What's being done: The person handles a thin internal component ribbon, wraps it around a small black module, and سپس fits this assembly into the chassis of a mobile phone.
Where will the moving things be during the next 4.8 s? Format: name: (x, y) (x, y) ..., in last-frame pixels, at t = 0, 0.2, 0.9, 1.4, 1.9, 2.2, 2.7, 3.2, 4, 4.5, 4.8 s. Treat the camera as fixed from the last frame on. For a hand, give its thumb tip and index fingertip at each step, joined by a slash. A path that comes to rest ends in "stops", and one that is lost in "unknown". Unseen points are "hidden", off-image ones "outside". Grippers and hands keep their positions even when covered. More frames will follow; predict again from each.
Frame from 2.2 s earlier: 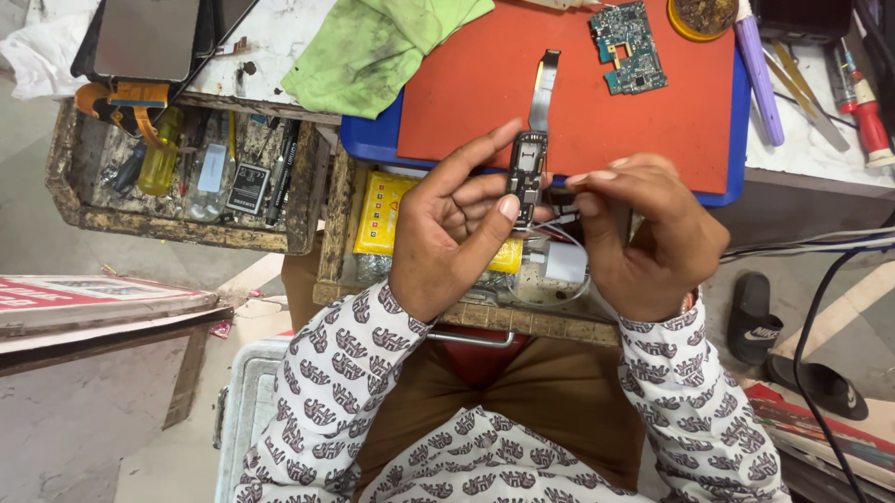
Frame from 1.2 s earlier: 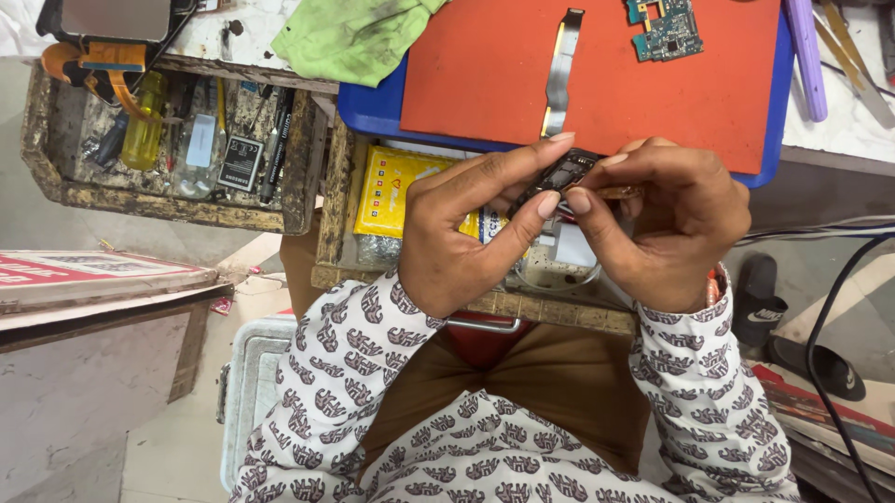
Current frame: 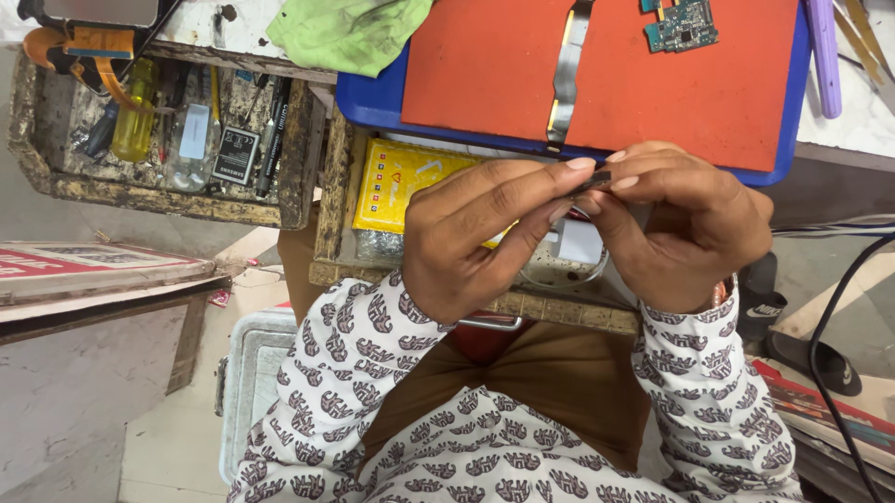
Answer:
small black phone module: (590, 182) (596, 184) (593, 210) (594, 212) (589, 205) (531, 275) (601, 310) (550, 185) (579, 166) stops
left hand: (560, 204)/(580, 161) (563, 206)/(582, 167) (557, 208)/(576, 186) (545, 212)/(576, 191) (539, 209)/(565, 190) (514, 284)/(522, 265) (591, 313)/(608, 292) (540, 196)/(551, 162) (554, 169)/(567, 139) (564, 177)/(572, 140) (558, 176)/(571, 142)
right hand: (586, 183)/(632, 178) (589, 195)/(638, 192) (593, 207)/(661, 222) (594, 209)/(669, 217) (598, 208)/(652, 203) (534, 285)/(559, 264) (605, 321)/(622, 307) (552, 202)/(576, 186) (572, 168)/(599, 161) stops

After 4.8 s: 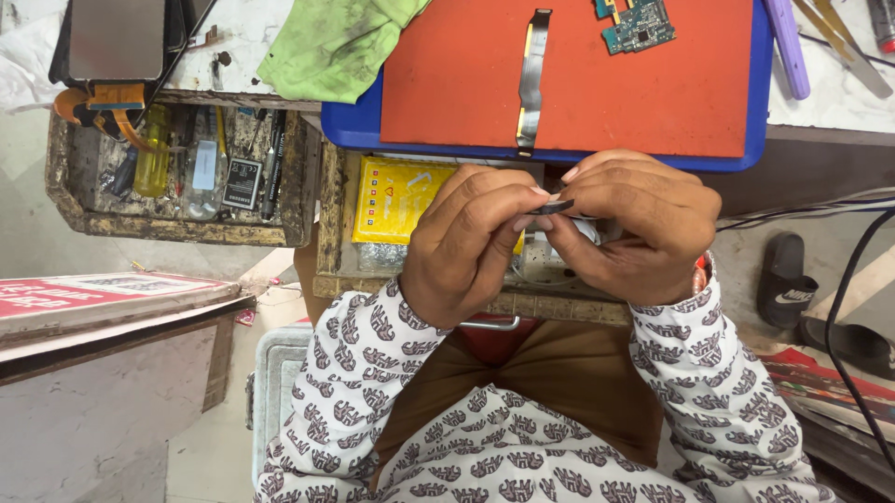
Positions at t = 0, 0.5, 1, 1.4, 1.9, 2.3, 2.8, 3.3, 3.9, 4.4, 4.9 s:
small black phone module: (551, 207) (547, 206) (526, 198) (537, 204) (547, 209) (549, 204) (551, 196) (537, 188) (513, 186) (499, 165) (483, 171)
left hand: (532, 214)/(534, 190) (530, 210)/(527, 185) (527, 208)/(518, 185) (531, 216)/(522, 184) (535, 218)/(528, 188) (535, 216)/(535, 184) (531, 209)/(537, 178) (529, 200)/(526, 172) (517, 196)/(512, 157) (489, 189)/(500, 161) (523, 204)/(473, 110)
right hand: (543, 204)/(568, 199) (538, 207)/(560, 202) (537, 206)/(555, 201) (541, 205)/(565, 203) (540, 210)/(566, 195) (542, 203)/(569, 189) (540, 197)/(573, 184) (546, 192)/(578, 150) (537, 198)/(558, 197) (554, 198)/(553, 190) (599, 110)/(597, 90)

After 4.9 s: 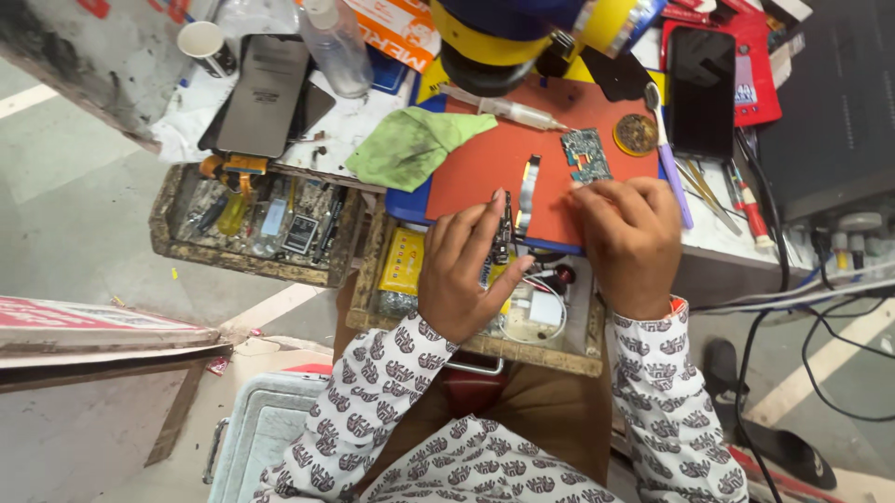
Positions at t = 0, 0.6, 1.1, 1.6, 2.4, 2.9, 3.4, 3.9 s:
small black phone module: (503, 231) (508, 206) (512, 188) stops
orange flex ribbon: hidden hidden hidden (559, 200) (596, 214) stops
grey display panel with bold logo: (263, 96) (263, 96) (263, 96) (268, 101) (330, 163) (368, 191) (374, 202) (361, 176)
cracked display panel with silver back: hidden hidden hidden hidden (280, 165) (280, 165) (280, 165) (237, 147)
left hand: (526, 258)/(501, 191) (530, 214)/(514, 158) (303, 173)/(252, 143) (279, 214)/(238, 207) (374, 206)/(357, 177) (442, 237)/(434, 206) (268, 210)/(280, 213) (232, 201)/(237, 202)
right hand: (577, 203)/(577, 190) (566, 211)/(566, 199) (569, 208)/(570, 199) (569, 206)/(573, 200) (500, 272)/(511, 238) (448, 261)/(462, 237) (464, 256)/(458, 246) (395, 281)/(382, 221)

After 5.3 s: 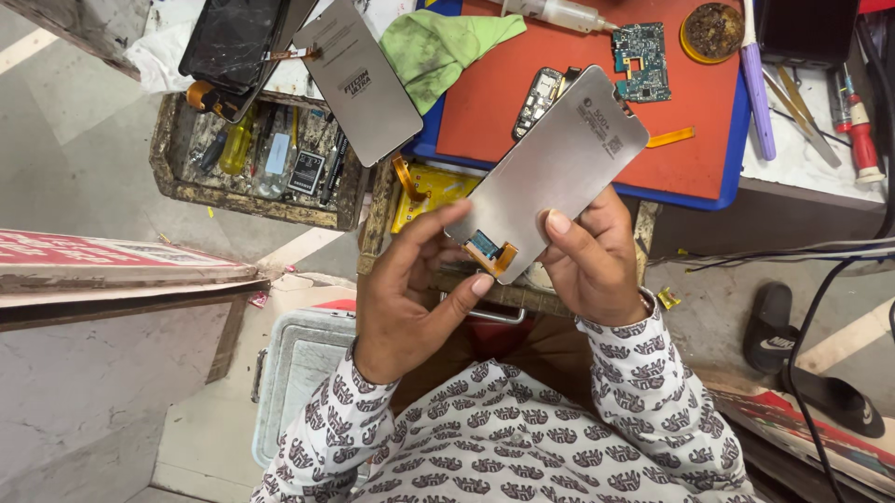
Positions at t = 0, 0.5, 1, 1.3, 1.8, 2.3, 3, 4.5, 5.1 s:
cracked display panel with silver back: (548, 173) (486, 211) (412, 131) (396, 112) (337, 100) stops
DMK display panel with long orange flex: (232, 35) (232, 35) outside (273, 8) (231, 12) (206, 19) (520, 288) (546, 292) (543, 285)
left hand: (488, 278)/(469, 206) (291, 132)/(283, 123) (329, 116)/(326, 57) (317, 93)/(250, 28) (213, 50)/(208, 46) (130, 73)/(157, 77) (473, 282)/(477, 267) (511, 290)/(514, 273) (498, 258)/(501, 276)
right hand: (561, 218)/(548, 176) (507, 237)/(511, 186) (418, 185)/(450, 80) (399, 195)/(414, 83) (402, 171)/(397, 104) (384, 180)/(407, 73) (525, 261)/(557, 195) (565, 283)/(587, 246) (575, 273)/(599, 234)

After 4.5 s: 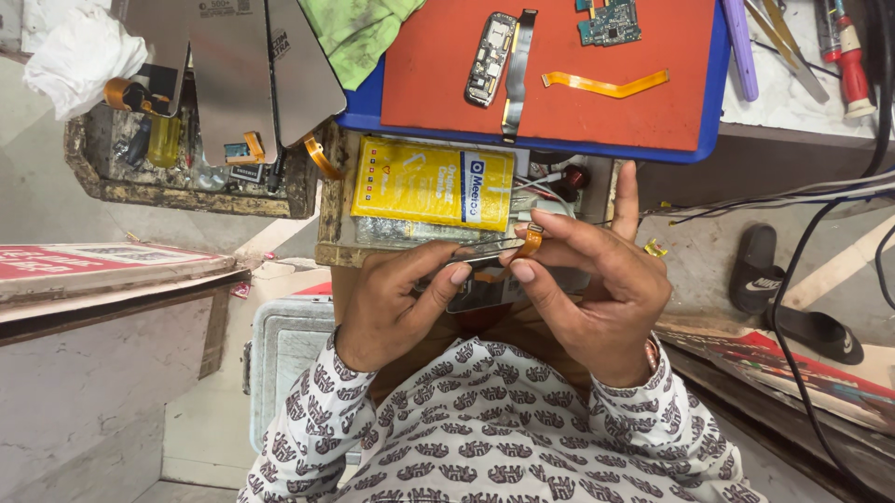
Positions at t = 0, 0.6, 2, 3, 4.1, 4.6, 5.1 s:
small black phone module: (491, 59) (491, 59) (491, 59) (499, 49) (519, 27) (524, 42) (541, 50)
DMK display panel with long orange flex: (489, 277) (491, 265) (507, 251) (512, 252) (522, 197) (518, 180) (526, 184)
silver flex ribbon: (517, 75) (517, 75) (517, 75) (527, 77) hidden (550, 15) (550, 15)
left hand: (464, 269)/(468, 248) (448, 233)/(457, 251) (449, 249)/(448, 257) (494, 71)/(462, 39) (529, 62)/outside (529, 69)/(545, 8) (532, 78)/(555, 23)
right hand: (520, 258)/(538, 214) (534, 242)/(557, 196) (487, 255)/(487, 228) (486, 233)/(503, 191) (561, 95)/(581, 94) (570, 109)/(584, 86) (569, 95)/(592, 89)

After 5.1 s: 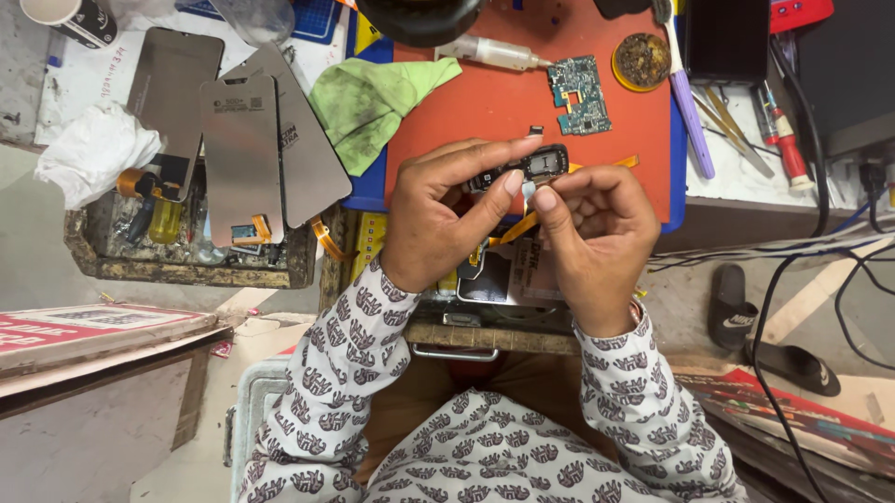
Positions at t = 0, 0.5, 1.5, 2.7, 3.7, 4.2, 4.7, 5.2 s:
small black phone module: (523, 169) (523, 174) (533, 180) (564, 206) (556, 204) (563, 208) (562, 204) (554, 202)
left hand: (516, 182)/(532, 142) (528, 198)/(534, 152) (520, 198)/(534, 162) (506, 212)/(552, 191) (535, 219)/(548, 190) (532, 222)/(546, 195) (530, 217)/(545, 192) (526, 215)/(542, 189)

